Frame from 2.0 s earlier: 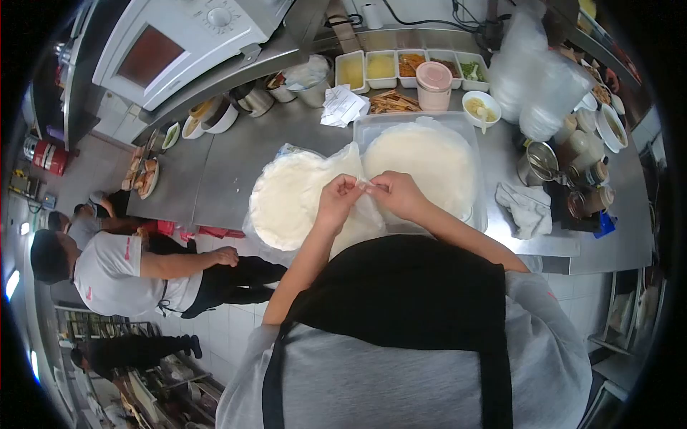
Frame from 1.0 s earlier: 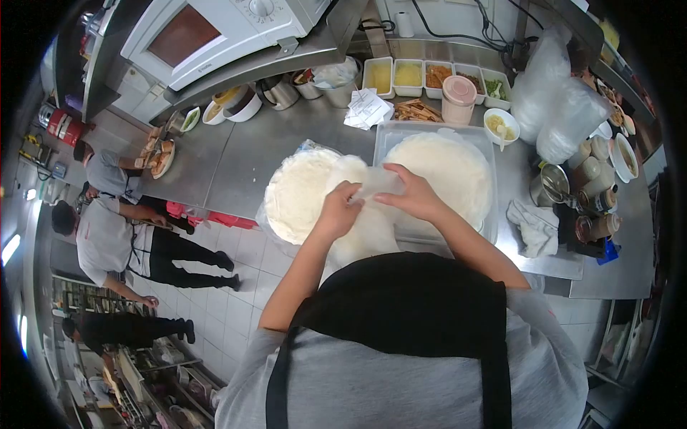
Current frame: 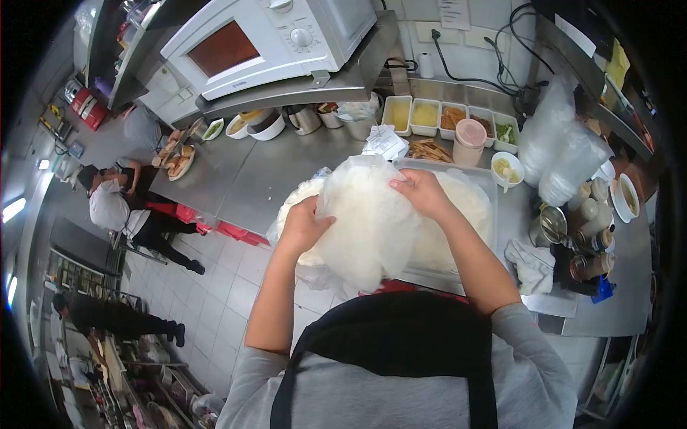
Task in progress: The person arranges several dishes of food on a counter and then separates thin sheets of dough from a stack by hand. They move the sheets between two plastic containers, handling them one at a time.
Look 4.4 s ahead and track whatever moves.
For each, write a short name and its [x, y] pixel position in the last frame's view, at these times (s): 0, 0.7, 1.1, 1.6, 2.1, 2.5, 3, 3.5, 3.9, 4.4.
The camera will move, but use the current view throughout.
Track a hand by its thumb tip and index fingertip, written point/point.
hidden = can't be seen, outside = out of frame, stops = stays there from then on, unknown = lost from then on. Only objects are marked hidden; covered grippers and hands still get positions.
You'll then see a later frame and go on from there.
thin round dough sheet: [367, 222] [405, 209] [387, 231] [388, 228] [413, 209] [439, 214] [425, 206] [439, 220] [448, 218] [448, 218]
thin round dough sheet: [363, 223] [330, 228] [341, 238] [336, 234] [301, 219] [283, 238] [267, 224] [319, 210] [389, 227] [389, 228]
thin round dough sheet: [363, 223] [327, 228] [339, 238] [334, 234] [299, 219] [281, 238] [265, 223] [319, 210] [387, 227] [387, 228]
left hand: [335, 217]/[335, 199] [292, 195]/[295, 194] [327, 221]/[330, 212] [311, 214]/[308, 216] [251, 207]/[259, 205] [251, 224]/[259, 221] [234, 213]/[248, 205] [318, 188]/[317, 178] [410, 220]/[411, 217] [415, 235]/[413, 223]
right hand: [388, 185]/[389, 183] [430, 181]/[430, 185] [385, 206]/[381, 185] [374, 180]/[375, 176] [447, 166]/[447, 167] [471, 176]/[466, 170] [469, 174]/[462, 157] [458, 226]/[460, 204] [419, 218]/[416, 214] [424, 224]/[423, 222]

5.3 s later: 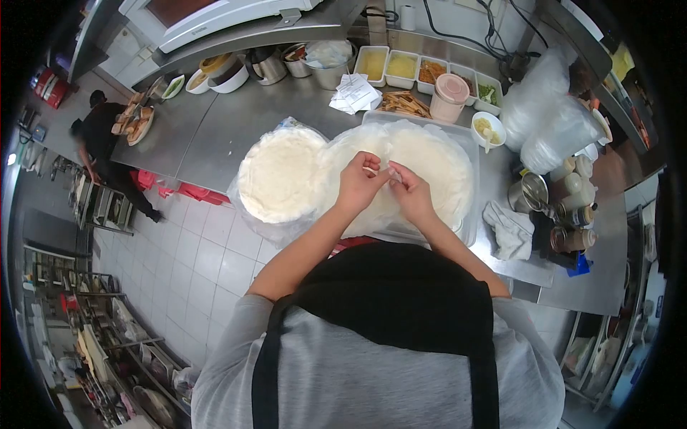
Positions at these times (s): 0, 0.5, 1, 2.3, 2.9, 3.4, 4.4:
thin round dough sheet: [361, 180] [360, 183] [364, 191] [358, 188] [374, 173] [386, 161] [405, 178]
thin round dough sheet: [359, 180] [358, 183] [361, 191] [351, 189] [356, 176] [349, 168] [323, 196]
left hand: [388, 171]/[379, 163] [382, 176]/[380, 178] [370, 169]/[367, 163] [353, 143]/[346, 139] [331, 136]/[327, 136] [307, 138]/[305, 140] [294, 204]/[282, 199]
right hand: [393, 184]/[390, 167] [388, 176]/[387, 166] [393, 177]/[392, 170] [368, 148]/[369, 144] [378, 127]/[385, 127] [424, 107]/[429, 109] [443, 170]/[439, 160]

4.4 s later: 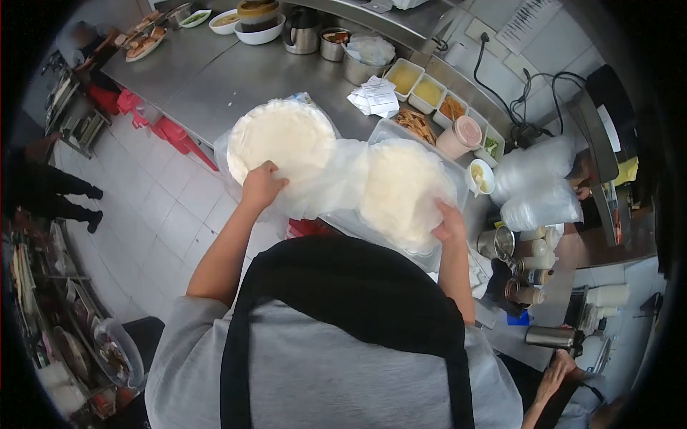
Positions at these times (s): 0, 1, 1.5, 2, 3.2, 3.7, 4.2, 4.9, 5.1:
clear plastic container of dough sheets: [399, 193] [399, 193] [399, 193] [399, 193] [412, 193] [243, 93] [226, 91] [135, 96] [143, 94]
clear plastic lid with label: hidden hidden hidden hidden hidden [398, 194] [404, 206] [278, 120] [232, 94]
thin round dough sheet: [397, 193] [432, 168] [406, 212] hidden hidden hidden hidden hidden hidden
thin round dough sheet: [317, 182] [221, 113] [437, 142] [413, 202] [408, 189] [243, 92] [227, 90] [134, 94] [143, 93]
left hand: [285, 181]/[274, 171] [231, 103]/[239, 67] [445, 133]/[454, 92] [383, 197]/[400, 170] [339, 194]/[342, 171] [182, 124]/[178, 111] [190, 121]/[186, 115] [102, 146]/[102, 143] [106, 143]/[107, 140]
right hand: [436, 199]/[434, 188] [466, 197]/[490, 159] [444, 229]/[456, 215] [445, 223]/[458, 211] [463, 242]/[467, 230] [370, 155]/[378, 149] [415, 269]/[443, 283] [344, 147]/[343, 141] [274, 83]/[273, 84]

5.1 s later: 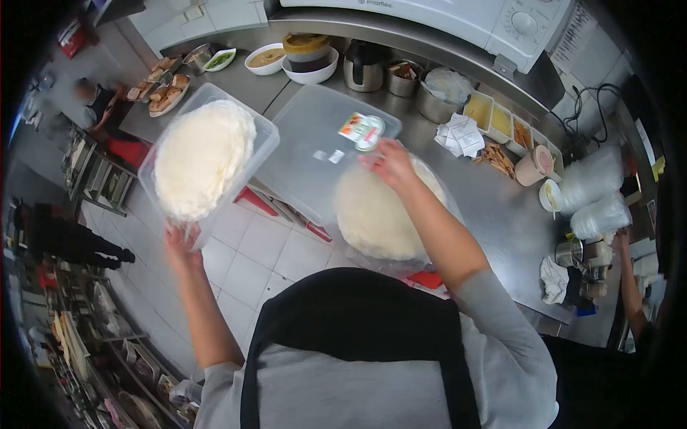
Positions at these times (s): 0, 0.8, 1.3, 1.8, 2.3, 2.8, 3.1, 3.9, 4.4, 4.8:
clear plastic container of dough sheets: [206, 161] [292, 137] stops
thick round stack of dough sheets: [389, 206] [392, 204] [398, 207] [263, 234] [206, 281] [468, 185] [437, 203] [440, 210] [527, 199] [417, 195]
white wiping cloth: [554, 280] [554, 280] [551, 276] [476, 211] [381, 182] [528, 270] [547, 270] [541, 268] stops
clear plastic bag with blue print: [392, 214] [396, 210] [417, 220] [324, 246] [261, 295] [464, 209] [417, 207] [426, 205] [415, 199] [411, 208]
thin round dough sheet: [205, 160] [289, 135] stops
left hand: [174, 227]/[170, 220] [327, 244]/[320, 236] [375, 216]/[368, 212] [229, 255]/[231, 238] [177, 293]/[176, 275] [436, 158]/[432, 150] [397, 174]/[388, 153] [405, 246]/[384, 199] [388, 222]/[374, 199] [362, 202]/[354, 188]
right hand: [378, 139]/[374, 139] [428, 206]/[450, 201] [559, 264]/[569, 269] [457, 213]/[476, 189] [355, 200]/[361, 168] [526, 276]/[535, 256] [552, 273]/[559, 256] [468, 206]/[464, 198] [544, 180]/[527, 169] [459, 188]/[445, 182]

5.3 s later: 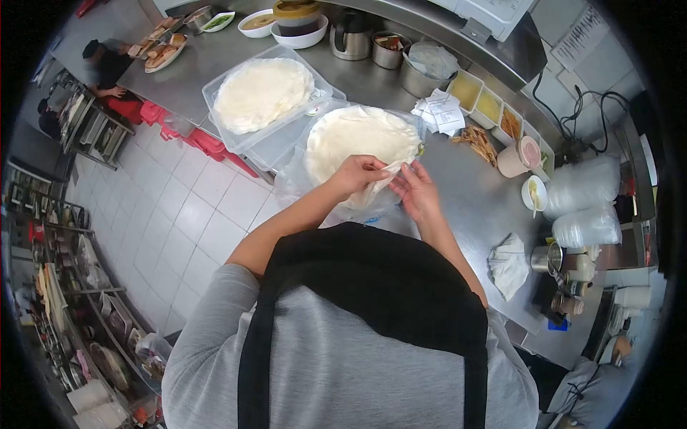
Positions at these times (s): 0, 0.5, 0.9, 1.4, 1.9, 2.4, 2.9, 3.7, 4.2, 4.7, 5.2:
thin round dough sheet: [370, 163] [380, 165] [378, 167] [378, 170] [380, 170] [379, 168] [379, 169] [506, 207] [370, 163] [364, 152] hidden
thin round dough sheet: [365, 159] [372, 160] [369, 160] [368, 162] [365, 162] [360, 164] [351, 166] [359, 153] [339, 159] [346, 170] [359, 140]
left hand: [387, 173]/[387, 172] [366, 154]/[367, 158] [384, 172]/[383, 171] [380, 170]/[377, 166] [369, 162]/[372, 154] [371, 154]/[367, 144] [370, 152]/[362, 151] [318, 131]/[315, 130] [327, 128]/[351, 139] [318, 155]/[315, 155] [348, 87]/[367, 77]
right hand: [404, 165]/[405, 159] [395, 177]/[403, 165] [386, 171]/[392, 167] [388, 175]/[388, 175] [395, 179]/[398, 173] [394, 168]/[397, 161] [384, 151]/[390, 145] [541, 204]/[540, 204] [381, 150]/[375, 146] [341, 171]/[342, 170] [404, 142]/[413, 134]

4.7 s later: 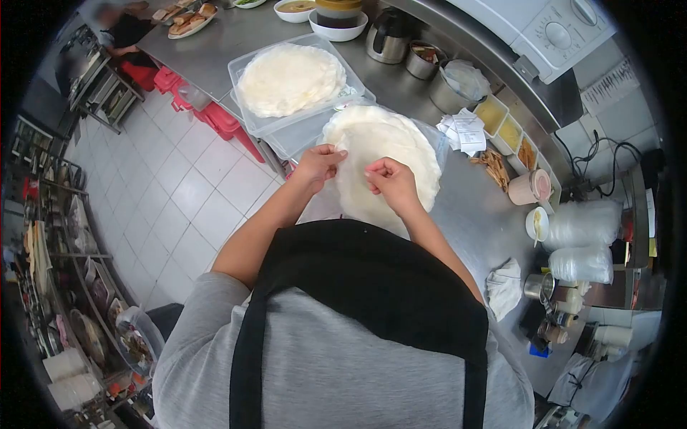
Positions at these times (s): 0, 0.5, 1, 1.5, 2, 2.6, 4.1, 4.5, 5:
thin round dough sheet: [370, 174] [404, 150] [383, 166] [387, 169] [388, 171] [391, 181] [374, 172] [383, 182] [390, 191]
left hand: [345, 153]/[341, 152] [406, 96]/[423, 90] [368, 149]/[373, 133] [412, 192]/[407, 186] [402, 189]/[402, 181] [414, 183]/[412, 177] [421, 176]/[420, 151] [397, 166]/[398, 156] [397, 166]/[404, 158]
right hand: [367, 174]/[368, 173] [432, 156]/[439, 149] [434, 196]/[433, 189] [419, 195]/[422, 187] [416, 184]/[415, 179] [423, 190]/[419, 188] [412, 185]/[409, 182] [417, 179]/[419, 181] [422, 177]/[421, 177]

